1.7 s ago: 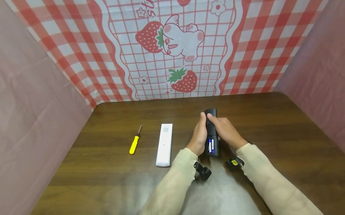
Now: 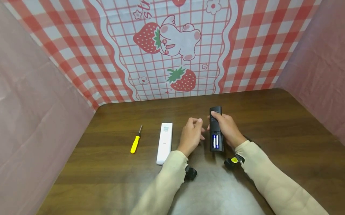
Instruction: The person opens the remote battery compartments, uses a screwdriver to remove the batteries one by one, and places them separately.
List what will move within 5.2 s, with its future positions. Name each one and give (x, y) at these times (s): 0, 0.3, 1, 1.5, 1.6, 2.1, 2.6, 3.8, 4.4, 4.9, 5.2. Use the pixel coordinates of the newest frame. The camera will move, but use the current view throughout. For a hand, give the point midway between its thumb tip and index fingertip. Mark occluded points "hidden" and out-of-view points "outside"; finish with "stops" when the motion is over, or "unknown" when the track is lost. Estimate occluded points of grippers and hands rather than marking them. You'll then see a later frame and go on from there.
yellow-handled screwdriver: (136, 140) (136, 140) (136, 140) (136, 140) (136, 140) (136, 140) (136, 140) (136, 140) (146, 137) (142, 138) (143, 136)
left hand: (204, 120) (207, 126) (198, 131) (179, 129) (175, 130) (166, 131) (159, 131) (144, 135) (149, 136) (145, 140) (144, 139)
right hand: (213, 114) (214, 114) (212, 116) (211, 118) stops

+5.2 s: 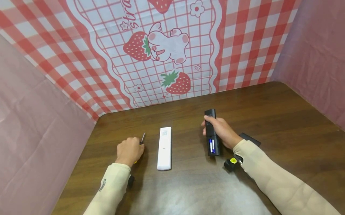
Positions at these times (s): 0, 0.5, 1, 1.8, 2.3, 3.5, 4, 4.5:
yellow-handled screwdriver: (142, 143) (140, 140) (139, 133) (145, 134) (146, 134) (158, 135) (163, 136) (167, 136)
left hand: (144, 146) (144, 141) (144, 131) (152, 131) (154, 132) (163, 133) (169, 134) (173, 135)

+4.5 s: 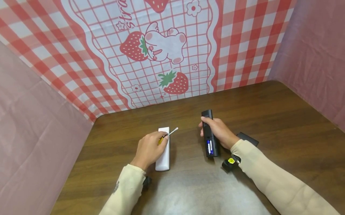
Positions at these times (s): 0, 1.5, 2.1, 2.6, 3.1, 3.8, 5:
yellow-handled screwdriver: (164, 137) (182, 142) (187, 147) (194, 149) (195, 149) (195, 151) (200, 152)
left hand: (172, 135) (189, 141) (194, 146) (199, 149) (201, 149) (203, 152) (205, 152)

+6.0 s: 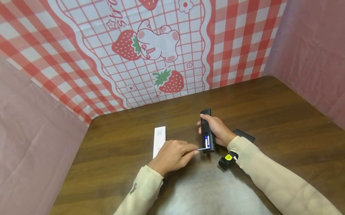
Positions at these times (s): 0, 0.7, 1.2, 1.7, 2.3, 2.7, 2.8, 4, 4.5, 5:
yellow-handled screwdriver: (196, 150) (196, 149) (196, 148) (195, 147) (192, 141) (192, 141) (192, 141) (192, 141) (189, 141) (189, 141)
left hand: (201, 150) (201, 150) (200, 149) (199, 148) (195, 143) stops

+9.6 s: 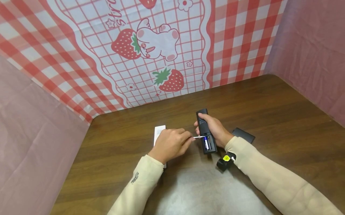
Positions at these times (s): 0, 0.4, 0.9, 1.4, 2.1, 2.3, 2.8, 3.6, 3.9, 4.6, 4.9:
yellow-handled screwdriver: (193, 138) (194, 137) (192, 139) (190, 140) (189, 140) (188, 140) (188, 139) (186, 140) stops
blue and white battery: (206, 143) (206, 143) (206, 144) (206, 145) (206, 144) (206, 145) (205, 143) (204, 144) (204, 144) (203, 145) (196, 155)

